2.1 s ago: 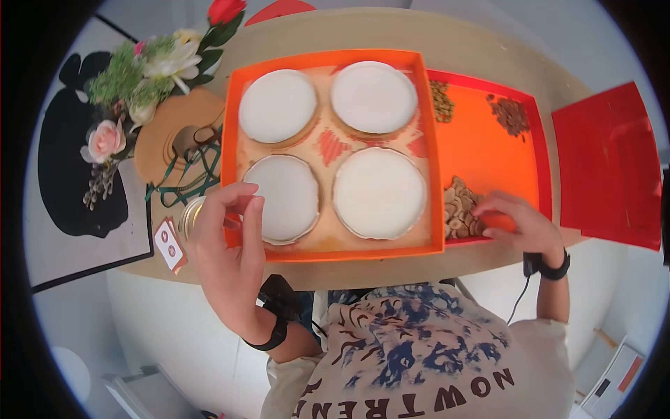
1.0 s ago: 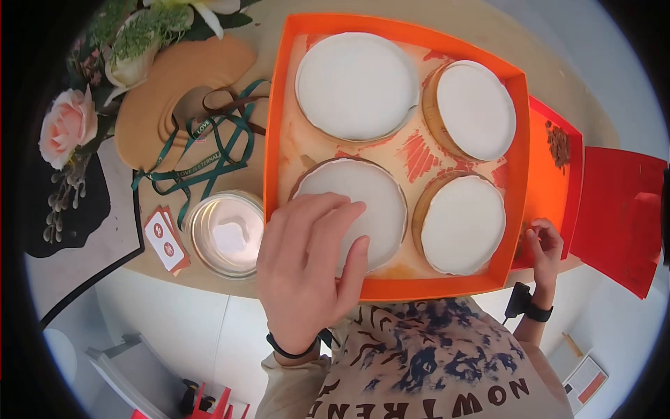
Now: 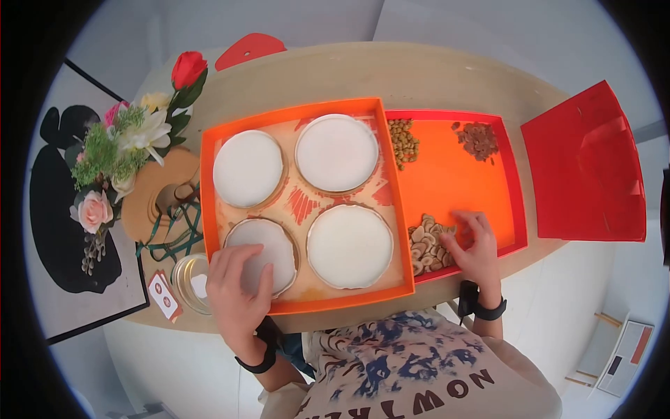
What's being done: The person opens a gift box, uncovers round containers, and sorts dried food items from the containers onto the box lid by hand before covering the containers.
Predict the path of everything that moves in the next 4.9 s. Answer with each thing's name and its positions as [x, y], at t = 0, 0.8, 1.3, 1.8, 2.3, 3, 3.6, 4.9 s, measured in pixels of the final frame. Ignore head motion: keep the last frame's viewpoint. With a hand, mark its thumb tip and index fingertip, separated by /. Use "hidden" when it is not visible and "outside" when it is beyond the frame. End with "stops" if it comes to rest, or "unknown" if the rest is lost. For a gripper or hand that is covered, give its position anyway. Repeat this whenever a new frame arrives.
clear round lid with gold rim: [196, 283] [196, 283] [196, 283] [196, 288] [194, 289] [178, 344] [407, 296] [241, 163]
clear round lid with gold rim: hidden hidden hidden hidden hidden [192, 328] [433, 274] [338, 154]
left hand: [267, 268]/[258, 251] [182, 315]/[154, 313] [229, 305]/[167, 287] [228, 303]/[169, 284] [227, 306]/[171, 282] [225, 371]/[153, 319] [401, 356]/[397, 255] [200, 142]/[209, 124]
right hand: [443, 239]/[455, 216] [441, 246]/[444, 224] [443, 245]/[448, 224] [442, 246]/[445, 224] [443, 246]/[446, 223] [453, 249]/[460, 220] [391, 352]/[472, 216] [352, 207]/[331, 89]

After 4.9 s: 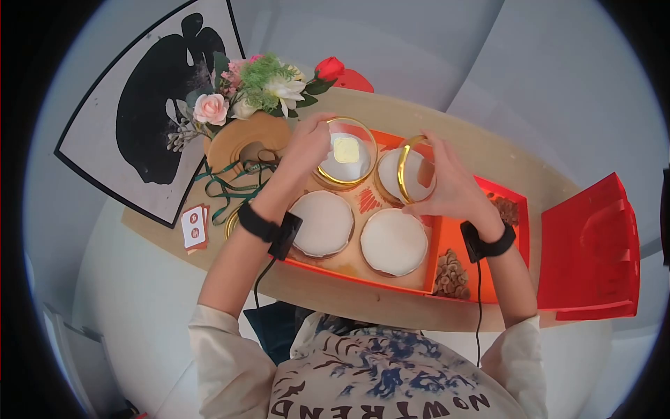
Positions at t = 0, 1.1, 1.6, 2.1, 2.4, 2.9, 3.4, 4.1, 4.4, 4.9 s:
clear round lid with gold rim: [417, 169] [404, 174] stops
left hand: [325, 119]/[330, 114] [366, 174]/[337, 121] [361, 182]/[351, 127] [350, 187]/[351, 126] stops
right hand: [411, 209]/[427, 128] [412, 208]/[398, 142] [415, 209]/[396, 142] [419, 204]/[391, 146] stops

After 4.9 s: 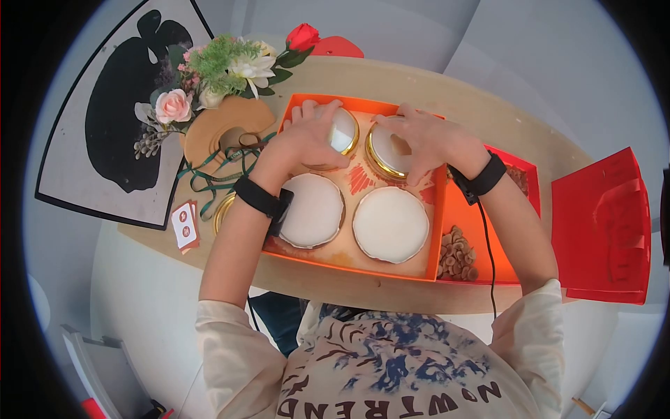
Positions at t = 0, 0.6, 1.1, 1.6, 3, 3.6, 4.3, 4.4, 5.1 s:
pair of stacked clear gold-rimmed lids: [226, 213] [226, 213] [226, 213] [226, 213] [243, 219] [207, 252] [402, 261] [399, 262] [227, 220]
left hand: [339, 165]/[335, 101] [340, 164]/[336, 102] [339, 165]/[336, 103] [339, 165]/[334, 101] [261, 244]/[219, 200] [236, 286]/[162, 239] [399, 333]/[376, 217] [395, 335]/[375, 219] [240, 238]/[201, 203]
right hand: [416, 182]/[381, 120] [415, 179]/[381, 118] [418, 182]/[381, 120] [420, 183]/[385, 114] [474, 279]/[484, 242] [468, 295]/[479, 254] [379, 304]/[423, 243] [376, 305]/[419, 245] [401, 184]/[400, 123]

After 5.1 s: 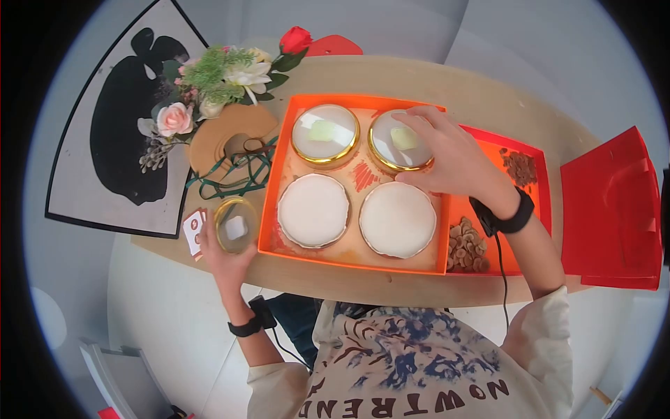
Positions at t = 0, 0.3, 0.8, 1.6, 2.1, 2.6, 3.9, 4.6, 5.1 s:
clear round lid with gold rim: [325, 132] [325, 132] [325, 132] [326, 134] [326, 132] [230, 173] hidden hidden hidden
clear round lid with gold rim: [401, 139] [399, 139] [400, 138] [405, 139] [405, 139] [405, 126] [234, 219] [242, 208] [242, 208]
left hand: [251, 241]/[210, 210] [260, 238]/[219, 210] [246, 230]/[207, 197] [334, 166]/[336, 103] [336, 161]/[336, 103] [271, 215]/[224, 122] [259, 241]/[224, 216] [252, 237]/[234, 236] [247, 294]/[239, 299]
right hand: [405, 178]/[399, 117] [398, 176]/[394, 107] [400, 177]/[394, 103] [402, 182]/[399, 105] [402, 181]/[399, 105] [399, 167]/[396, 77] [255, 231]/[245, 211] [492, 300]/[500, 264] [484, 277]/[489, 271]

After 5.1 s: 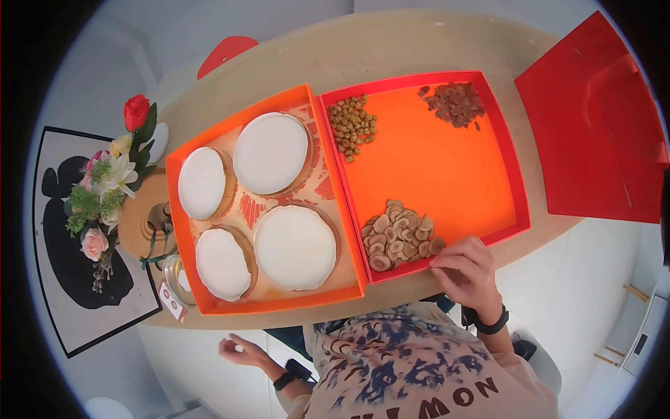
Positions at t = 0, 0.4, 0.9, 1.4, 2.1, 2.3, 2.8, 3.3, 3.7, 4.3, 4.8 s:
left hand: [230, 335]/[227, 341] [307, 352]/[307, 347] [306, 356]/[307, 351] [302, 361]/[303, 356] [305, 367]/[307, 363] [305, 370]/[306, 366] [304, 374]/[305, 371] [318, 381]/[319, 377] [340, 396]/[341, 392] [347, 411]/[348, 407] [338, 413]/[339, 409]
right hand: [434, 268]/[435, 264] [432, 271]/[434, 266] [434, 272]/[436, 266] [436, 274]/[437, 267] [436, 273]/[435, 267] [436, 273]/[434, 267] [436, 273]/[434, 268] [439, 277]/[437, 272] [439, 277]/[435, 272] [439, 274]/[437, 270] [449, 274]/[451, 271]

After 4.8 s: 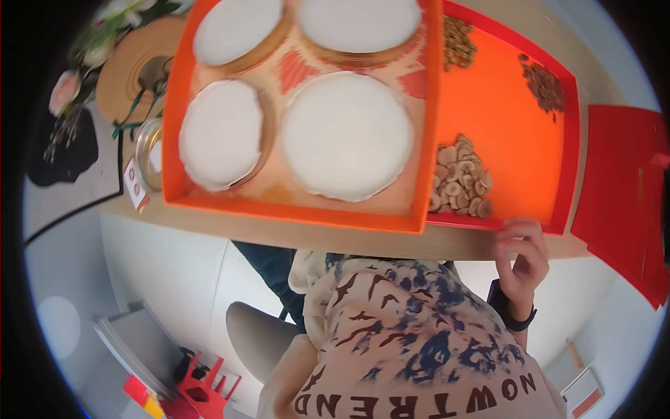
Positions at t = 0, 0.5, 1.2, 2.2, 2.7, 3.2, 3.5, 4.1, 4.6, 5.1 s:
left hand: [283, 353]/[285, 349] [215, 283]/[218, 280] [190, 231]/[194, 230] [184, 213]/[187, 213] [185, 200]/[188, 201] [201, 217]/[205, 216] [209, 214]/[214, 213] [171, 238]/[177, 240] [168, 218]/[173, 221] [209, 182]/[210, 184]
right hand: [494, 246]/[500, 243] [514, 300]/[521, 295] [428, 296]/[431, 289] [355, 309]/[345, 299] [358, 306]/[349, 298] [432, 259]/[444, 254] [422, 237]/[423, 230] [391, 274]/[396, 270] [367, 285]/[381, 290] [425, 393]/[430, 380]

